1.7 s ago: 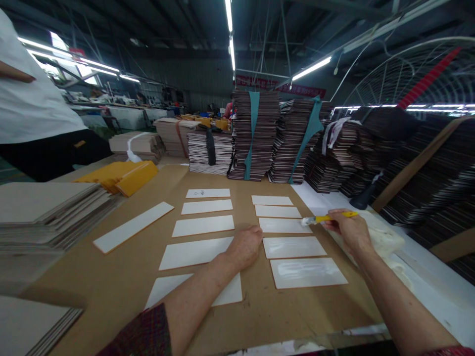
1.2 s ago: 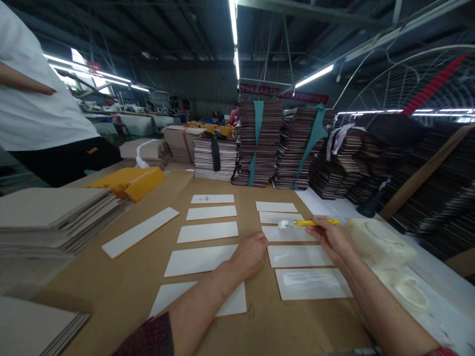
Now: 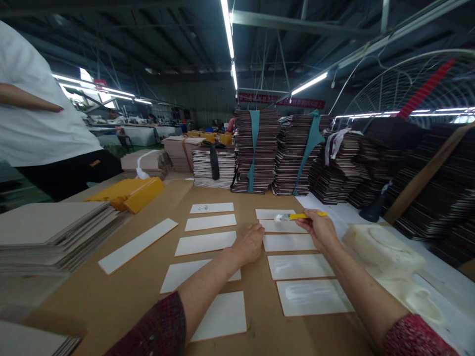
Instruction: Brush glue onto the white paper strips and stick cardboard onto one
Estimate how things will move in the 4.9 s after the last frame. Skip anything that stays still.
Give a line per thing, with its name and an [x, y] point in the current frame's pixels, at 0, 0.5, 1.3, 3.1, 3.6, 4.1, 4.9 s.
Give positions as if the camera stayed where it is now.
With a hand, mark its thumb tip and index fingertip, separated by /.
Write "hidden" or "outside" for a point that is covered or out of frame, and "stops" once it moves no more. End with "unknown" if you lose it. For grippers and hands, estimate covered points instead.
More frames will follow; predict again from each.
yellow-handled glue brush: [299, 217] [289, 218] [288, 217] hidden hidden [317, 216] [297, 218]
right hand: [304, 210]/[307, 210] [290, 211]/[294, 211] [289, 211]/[291, 211] unknown

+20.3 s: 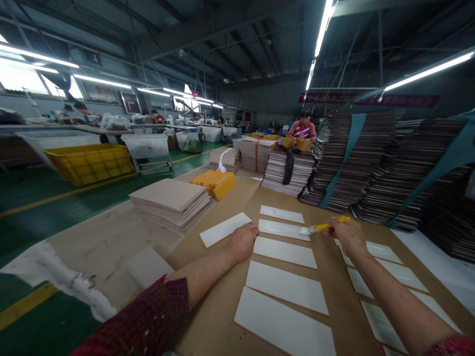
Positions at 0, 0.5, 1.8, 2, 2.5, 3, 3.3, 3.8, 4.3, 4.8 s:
yellow-handled glue brush: [324, 226] hidden [301, 222] [315, 225] [308, 221] [339, 234] [309, 244] [287, 244] [321, 252] [302, 246]
left hand: [252, 238]/[259, 239] [253, 238]/[259, 239] [252, 238]/[259, 239] [252, 237]/[260, 238] [253, 238]/[260, 238] [253, 254]/[265, 251] [255, 271]/[263, 266] [251, 271]/[258, 269] [256, 275]/[262, 268] [257, 275]/[262, 270]

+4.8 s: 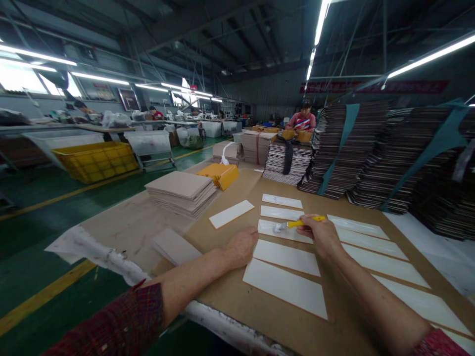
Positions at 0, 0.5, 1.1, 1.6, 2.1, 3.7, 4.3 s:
yellow-handled glue brush: [298, 223] [312, 225] [304, 229] [289, 223] [323, 227] [319, 232] [317, 231]
right hand: [300, 217]/[304, 216] [311, 218]/[315, 219] [308, 224]/[307, 225] [291, 217]/[293, 219] [322, 219]/[325, 220] [321, 229]/[317, 227] [318, 227]/[314, 226]

